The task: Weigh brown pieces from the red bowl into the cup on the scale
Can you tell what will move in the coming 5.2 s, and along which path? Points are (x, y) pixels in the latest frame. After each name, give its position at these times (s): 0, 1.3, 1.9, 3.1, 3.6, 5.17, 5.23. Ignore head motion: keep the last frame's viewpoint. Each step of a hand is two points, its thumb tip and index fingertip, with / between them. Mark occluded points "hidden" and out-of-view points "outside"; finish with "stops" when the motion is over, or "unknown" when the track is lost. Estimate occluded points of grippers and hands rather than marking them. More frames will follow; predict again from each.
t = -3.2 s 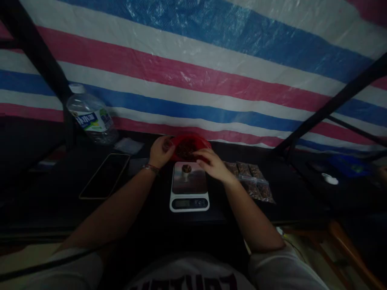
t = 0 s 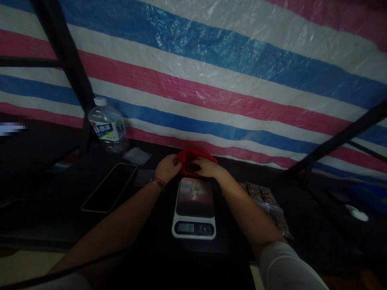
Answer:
small clear cup: (195, 192) (187, 168) (188, 166) (183, 163) stops
left hand: (179, 162)/(177, 164) (192, 171)/(189, 169) (194, 168)/(189, 167) (185, 165)/(184, 166) (185, 165)/(184, 165) (188, 163)/(186, 157) (188, 163)/(186, 157)
right hand: (195, 172)/(189, 166) (196, 160)/(192, 159) (193, 163)/(188, 159) (190, 174)/(185, 173) (193, 173)/(187, 171) (198, 169)/(193, 166) (196, 174)/(194, 168)

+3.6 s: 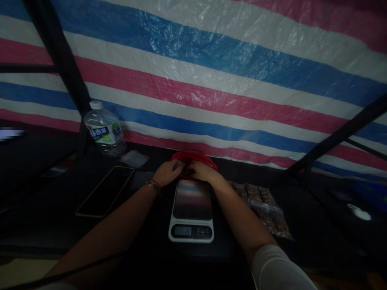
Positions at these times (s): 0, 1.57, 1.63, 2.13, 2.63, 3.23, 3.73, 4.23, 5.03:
left hand: (182, 167)/(182, 167) (185, 165)/(183, 159) (185, 165)/(183, 158) (185, 166)/(183, 160) (183, 164)/(181, 159) (185, 167)/(184, 161) (185, 166)/(184, 162) (185, 167)/(184, 162) (189, 171)/(184, 169)
right hand: (190, 175)/(185, 173) (195, 170)/(191, 168) (194, 176)/(192, 170) (196, 166)/(191, 166) (190, 164)/(187, 164) (195, 172)/(194, 168) (191, 175)/(187, 172) (190, 174)/(186, 176) (189, 166)/(183, 162)

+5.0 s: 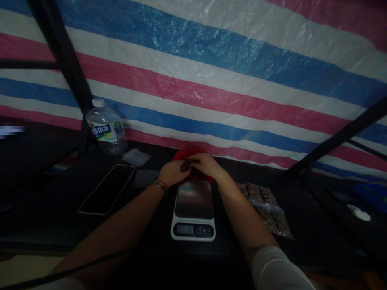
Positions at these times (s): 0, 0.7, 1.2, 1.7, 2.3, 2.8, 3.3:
small clear cup: (186, 166) (186, 165) (186, 165) (181, 159) (178, 159) (179, 158) (182, 162)
left hand: (190, 170)/(186, 168) (190, 168)/(187, 164) (191, 169)/(189, 163) (185, 162)/(182, 152) (182, 161)/(180, 152) (183, 161)/(180, 152) (187, 167)/(184, 158)
right hand: (191, 165)/(185, 161) (191, 161)/(186, 160) (192, 161)/(187, 160) (193, 170)/(187, 173) (189, 178)/(181, 180) (185, 181)/(183, 180) (199, 168)/(198, 171)

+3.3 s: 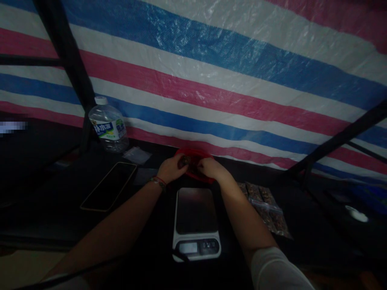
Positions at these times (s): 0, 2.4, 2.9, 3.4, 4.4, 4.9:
small clear cup: (183, 161) (197, 184) stops
zip bag with brown pieces: hidden (177, 159) (188, 156) (195, 156) (175, 156) (176, 159)
left hand: (187, 166)/(185, 156) (173, 153)/(180, 148) (184, 160)/(181, 151) (185, 160)/(184, 155) (181, 161)/(180, 152) (178, 154)/(179, 154)
right hand: (200, 167)/(199, 170) (182, 164)/(181, 169) (199, 160)/(190, 158) (202, 160)/(197, 154) (201, 155)/(194, 155) (209, 182)/(197, 167)

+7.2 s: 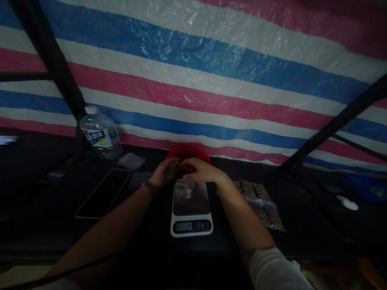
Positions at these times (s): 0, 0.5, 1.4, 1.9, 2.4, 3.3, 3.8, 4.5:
zip bag with brown pieces: (171, 170) (182, 161) (184, 166) (183, 167) (183, 168) (184, 170) (183, 166) (181, 161)
left hand: (170, 159)/(179, 160) (179, 165)/(182, 159) (179, 161)/(177, 160) (178, 162)/(178, 163) (181, 165)/(180, 165) (182, 167)/(183, 165) (179, 162)/(177, 162) (184, 167)/(183, 161)
right hand: (185, 179)/(180, 169) (189, 160)/(187, 161) (189, 160)/(188, 162) (188, 162)/(187, 162) (186, 164)/(185, 165) (183, 166)/(183, 167) (187, 161)/(187, 162) (183, 163)/(182, 160)

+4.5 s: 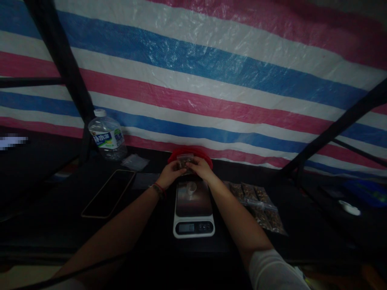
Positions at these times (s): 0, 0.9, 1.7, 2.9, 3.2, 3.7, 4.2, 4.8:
zip bag with brown pieces: (184, 163) (240, 189) (252, 206) hidden hidden (246, 209) stops
empty clear zip bag: hidden hidden hidden (182, 163) (176, 152) (181, 162) (176, 164) (171, 161)
left hand: (187, 169)/(186, 163) (183, 167)/(184, 166) (169, 164)/(170, 157) (184, 169)/(189, 153) (180, 168)/(180, 156) (183, 172)/(184, 172) (178, 170)/(178, 174) (178, 167)/(177, 173)
right hand: (185, 165)/(184, 162) (246, 186)/(246, 180) (242, 214)/(239, 199) (187, 161)/(189, 168) (185, 161)/(186, 164) (182, 170)/(185, 175) (183, 171)/(186, 177) (182, 166)/(178, 166)

